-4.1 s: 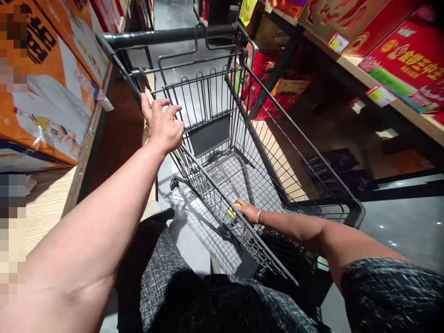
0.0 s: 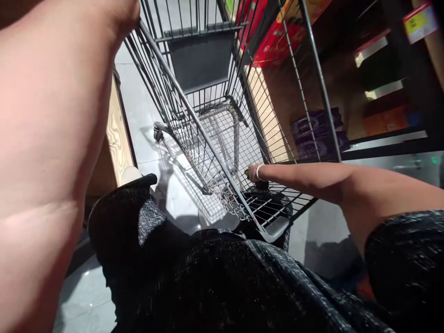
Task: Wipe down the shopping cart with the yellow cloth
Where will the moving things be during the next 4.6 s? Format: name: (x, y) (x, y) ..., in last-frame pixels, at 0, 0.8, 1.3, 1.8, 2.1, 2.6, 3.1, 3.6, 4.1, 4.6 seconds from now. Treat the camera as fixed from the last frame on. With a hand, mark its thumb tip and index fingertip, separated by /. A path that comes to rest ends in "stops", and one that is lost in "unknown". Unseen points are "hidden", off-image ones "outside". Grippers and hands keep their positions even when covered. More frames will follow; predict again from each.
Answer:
black wire shopping cart: hidden (232, 115) (227, 123) (229, 122) (227, 116) (224, 108) (239, 124) (253, 127) (252, 151) (304, 165)
yellow cloth: hidden (240, 193) (252, 193) (260, 193) (218, 209) (284, 187) (256, 248) (280, 219) (302, 188) (361, 124)

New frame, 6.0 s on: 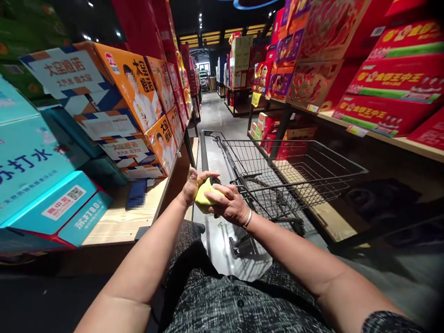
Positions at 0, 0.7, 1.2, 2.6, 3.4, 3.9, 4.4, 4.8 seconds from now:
black wire shopping cart: (274, 180) (282, 181) (282, 178) (268, 177) (270, 174) (265, 175) (264, 173) (260, 172)
yellow cloth: (206, 194) (257, 191) (237, 182) (254, 214) (252, 207) (269, 182) (275, 206) (283, 175)
left hand: (192, 168)/(219, 177) (215, 168)/(216, 181) (234, 180)/(229, 166) (212, 171)/(204, 175) (243, 187)/(239, 177) (241, 186)/(236, 180) (256, 191)/(261, 174) (256, 191)/(260, 176)
right hand: (208, 208)/(204, 207) (261, 198)/(252, 193) (238, 191)/(230, 182) (249, 212)/(248, 216) (254, 212)/(251, 212) (273, 190)/(264, 182) (281, 213)/(272, 206) (284, 181)/(279, 172)

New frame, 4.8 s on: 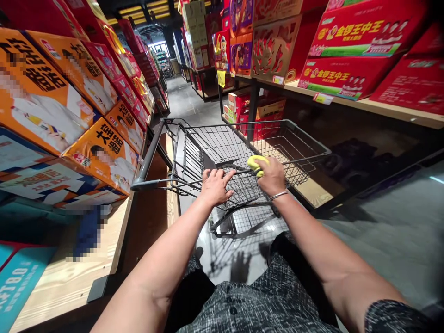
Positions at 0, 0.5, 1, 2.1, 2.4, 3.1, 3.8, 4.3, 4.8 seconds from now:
black wire shopping cart: (232, 166) (223, 169) (213, 170) (221, 177) (221, 172) (215, 170) (216, 165) stops
yellow cloth: (257, 165) (289, 159) (248, 168) (238, 177) (253, 201) (262, 176) (295, 163) (243, 167) (287, 163)
left hand: (233, 190)/(233, 172) (212, 180)/(215, 169) (216, 185)/(217, 169) (211, 183)/(219, 174) (212, 183)/(218, 173) (233, 184)/(236, 170) (235, 183)/(237, 171) (234, 183)/(235, 174) (240, 180)/(243, 170)
right hand: (260, 171)/(253, 162) (292, 166)/(285, 156) (253, 178)/(244, 167) (242, 186)/(234, 180) (253, 208)/(243, 200) (267, 188)/(256, 180) (293, 173)/(288, 163) (251, 175)/(241, 166) (297, 168)/(286, 161)

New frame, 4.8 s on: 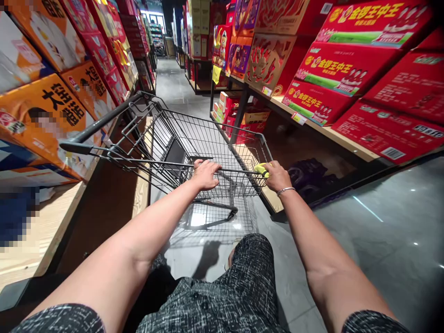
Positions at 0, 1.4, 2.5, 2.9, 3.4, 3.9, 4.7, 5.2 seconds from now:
black wire shopping cart: (194, 159) (194, 157) (189, 155) (188, 162) (191, 166) (189, 165) stops
yellow cloth: (262, 170) (269, 183) (243, 187) (218, 196) (185, 217) (172, 224) (200, 193) (183, 206)
left hand: (217, 179)/(221, 170) (206, 172)/(207, 167) (199, 163)/(201, 164) (207, 187)/(211, 184) (181, 188)/(184, 188) (175, 188)/(177, 185) (164, 190)/(171, 186) (171, 189)/(178, 186)
right hand: (269, 176)/(261, 168) (267, 189)/(269, 179) (248, 194)/(241, 188) (223, 208)/(213, 196) (190, 225)/(181, 224) (180, 225)/(172, 224) (208, 199)/(197, 195) (186, 214)/(177, 215)

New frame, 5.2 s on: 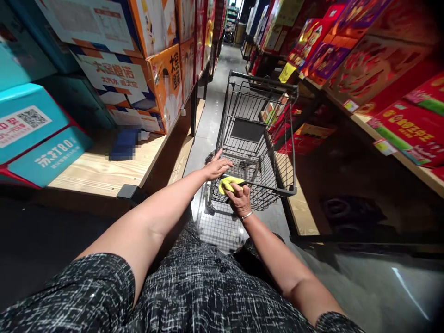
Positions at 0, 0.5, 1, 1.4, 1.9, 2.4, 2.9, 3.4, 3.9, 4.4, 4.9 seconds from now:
yellow cloth: (230, 185) (236, 186) (243, 187) (226, 204) (266, 182) (237, 207) (278, 186) (245, 205) (277, 186) (247, 178) (251, 184)
left hand: (229, 166)/(233, 167) (225, 164)/(232, 165) (233, 170)/(233, 169) (234, 173)/(229, 173) (234, 173)/(234, 169) (236, 181)/(237, 175) (228, 180)/(239, 167) (237, 191)/(249, 175) (232, 188)/(244, 171) (220, 180)/(226, 166) (221, 179)/(226, 166)

